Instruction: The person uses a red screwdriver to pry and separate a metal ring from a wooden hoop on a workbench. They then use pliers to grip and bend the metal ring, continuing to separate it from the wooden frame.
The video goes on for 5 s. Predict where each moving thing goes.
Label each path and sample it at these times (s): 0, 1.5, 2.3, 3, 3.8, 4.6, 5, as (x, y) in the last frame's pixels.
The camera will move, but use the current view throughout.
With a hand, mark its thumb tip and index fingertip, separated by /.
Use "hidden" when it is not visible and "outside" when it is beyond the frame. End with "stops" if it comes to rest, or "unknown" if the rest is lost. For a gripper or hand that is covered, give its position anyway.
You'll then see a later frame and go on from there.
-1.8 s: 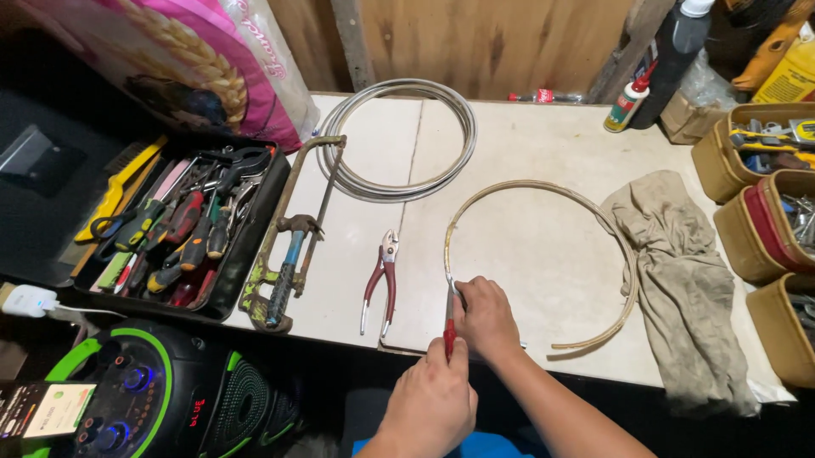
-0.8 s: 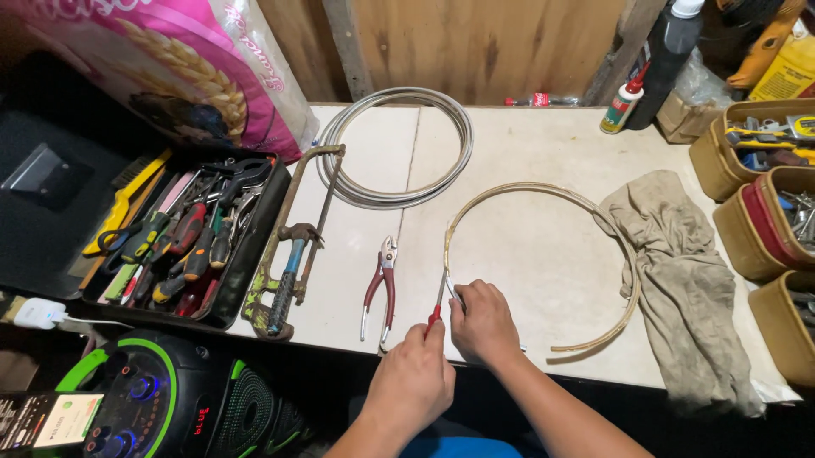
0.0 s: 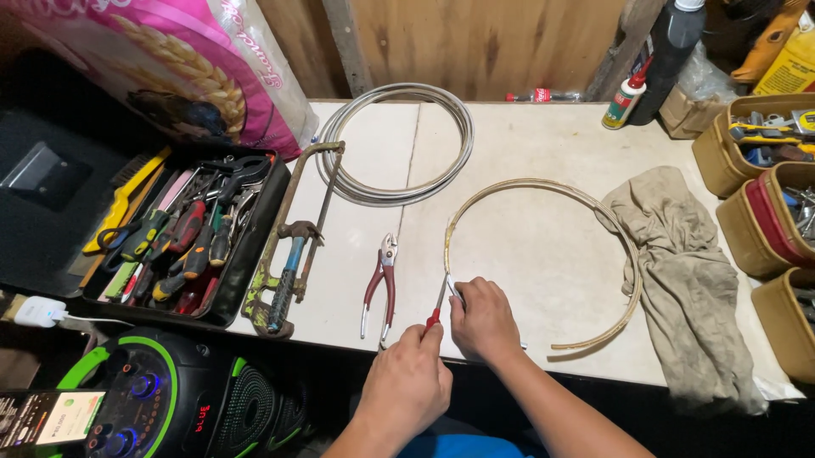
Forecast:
red-handled screwdriver: (436, 314) (437, 303) (432, 293) (436, 311) (439, 309) (436, 305) (424, 314)
left hand: (437, 363)/(439, 328) (429, 340)/(436, 315) (422, 315)/(429, 296) (433, 360)/(434, 316) (440, 351)/(437, 314) (430, 341)/(435, 310) (418, 339)/(418, 318)

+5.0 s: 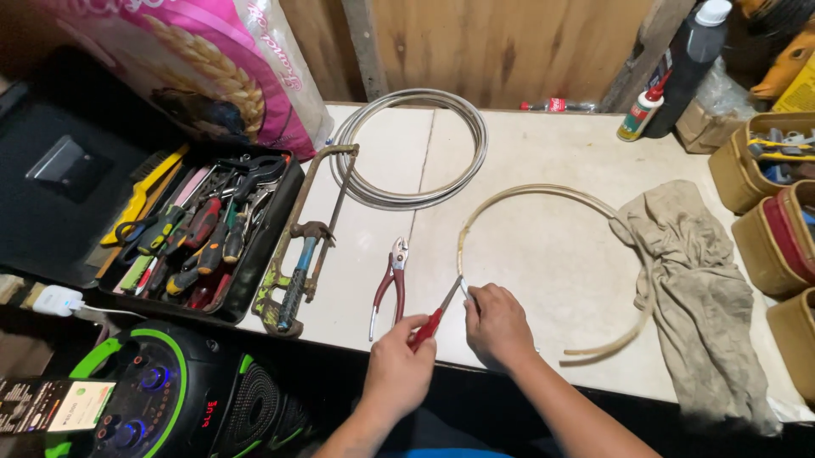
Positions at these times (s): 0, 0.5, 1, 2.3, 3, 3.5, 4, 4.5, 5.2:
red-handled screwdriver: (436, 318) (391, 328) (408, 321) (429, 309) (423, 296) (413, 287) (426, 303) (435, 309) (441, 305)
open wooden and metal hoop: (555, 270) (518, 260) (520, 254) stops
left hand: (428, 342)/(429, 321) (378, 353)/(376, 328) (402, 326)/(394, 303) (423, 315)/(417, 297) (414, 304)/(416, 294) (404, 289)/(397, 273) (418, 308)/(419, 299) (415, 321)/(428, 315) (417, 324)/(431, 318)
right hand: (468, 303)/(470, 305) (479, 328)/(476, 322) (464, 319)/(463, 316) (465, 318)/(465, 312) (466, 319)/(465, 314) (465, 320)/(466, 313) (465, 320)/(466, 312) (465, 320)/(465, 313) (467, 318)/(471, 317)

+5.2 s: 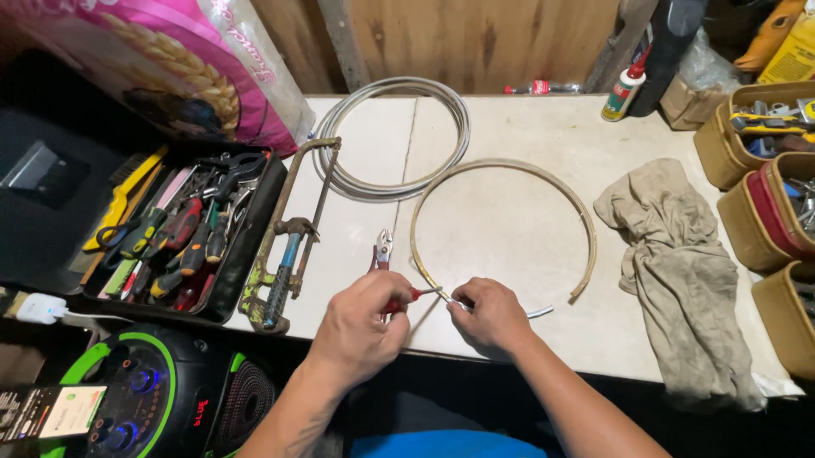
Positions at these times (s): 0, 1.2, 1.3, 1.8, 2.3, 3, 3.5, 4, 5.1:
red-handled screwdriver: (413, 294) (392, 276) (394, 279) (411, 296) (412, 295) (425, 303) (417, 311) (439, 338) (426, 326)
open wooden and metal hoop: (503, 239) (503, 240) (504, 239) (503, 238) (504, 238) (505, 241) (519, 245) (532, 259) (526, 259)
left hand: (390, 314)/(403, 307) (379, 288)/(381, 282) (383, 291)/(383, 285) (396, 305)/(404, 300) (400, 300)/(403, 295) (410, 313)/(418, 299) (406, 333)/(413, 315) (439, 379)/(453, 364) (437, 367)/(445, 356)
right hand: (451, 306)/(456, 305) (450, 307)/(446, 298) (450, 307)/(446, 299) (451, 307)/(456, 305) (450, 305)/(455, 304) (452, 309)/(454, 302) (474, 315)/(475, 303) (454, 302)/(460, 298) (432, 308)/(440, 294)

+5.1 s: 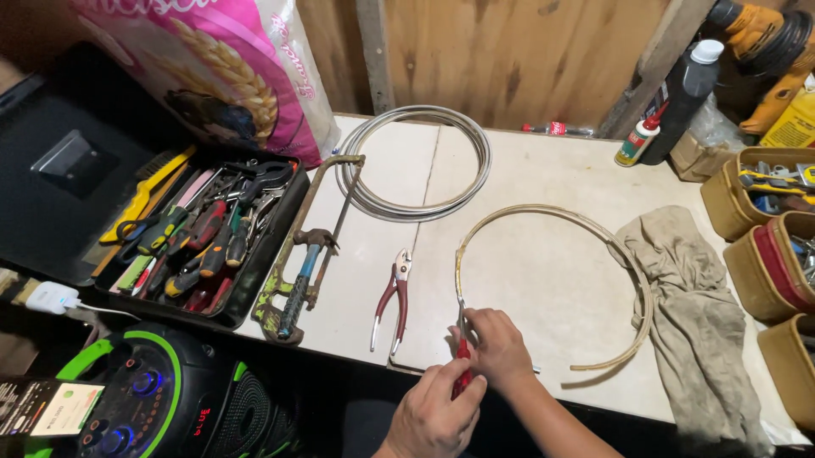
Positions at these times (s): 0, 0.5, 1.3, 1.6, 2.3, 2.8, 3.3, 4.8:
red-handled pliers: (397, 286) (397, 286) (397, 286) (397, 286) (401, 303) (411, 360) (438, 414) hidden
left hand: (472, 388)/(480, 378) (480, 397)/(479, 383) (463, 390)/(468, 379) (464, 406)/(450, 346) (397, 338)/(385, 324) (415, 405)/(403, 381) (416, 432)/(404, 426) (427, 417)/(403, 435)
right hand: (455, 329)/(464, 316) (452, 328)/(464, 323) (447, 339)/(445, 318) (444, 334)/(448, 327) (446, 334)/(453, 316) (446, 333)/(453, 317) (451, 330)/(456, 318) (454, 327)/(459, 310)

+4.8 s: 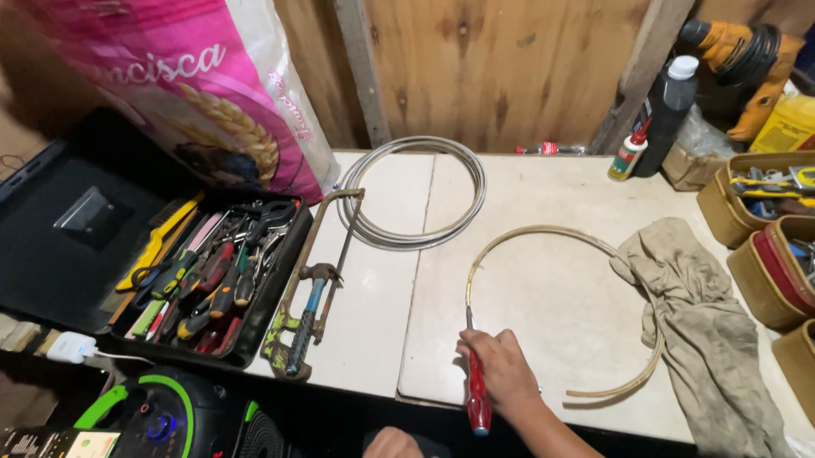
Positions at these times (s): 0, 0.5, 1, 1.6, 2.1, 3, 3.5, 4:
red-handled screwdriver: (475, 369) (476, 371) (479, 384) (443, 377) (400, 374) (398, 375) (367, 362) (370, 363)
open wooden and metal hoop: (564, 310) (556, 311) (536, 303) (539, 306) (540, 308) (521, 307) (513, 304) (508, 312)
red-handled pliers: hidden (419, 423) (363, 323) (371, 321) stops
left hand: (435, 447)/outside (405, 428)/(398, 413) (386, 360)/(364, 331) (461, 416)/(464, 377) (387, 413)/(379, 385) (388, 410)/(376, 379) (358, 391)/(346, 364) (359, 390)/(349, 364)
right hand: (457, 352)/(461, 334) (456, 356)/(460, 335) (455, 367)/(457, 365) (465, 354)/(467, 328) (485, 365)/(486, 360) (508, 397)/(508, 399) (516, 381)/(515, 364) (512, 399)/(504, 395)

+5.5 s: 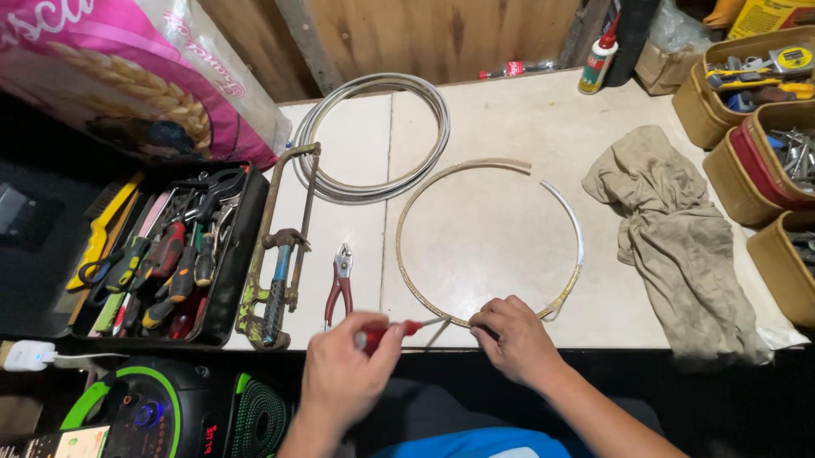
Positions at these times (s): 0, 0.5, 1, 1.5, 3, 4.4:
red-handled screwdriver: (405, 328) (427, 311) (395, 309) (401, 306) (421, 321) (381, 261)
open wooden and metal hoop: (490, 246) (489, 245) (491, 245) (490, 245) (512, 246) (509, 246)
left hand: (397, 331)/(391, 329) (436, 318)/(428, 311) (395, 309)/(385, 305) (399, 305)/(390, 302) (404, 347)/(408, 346) (372, 285)/(361, 263)

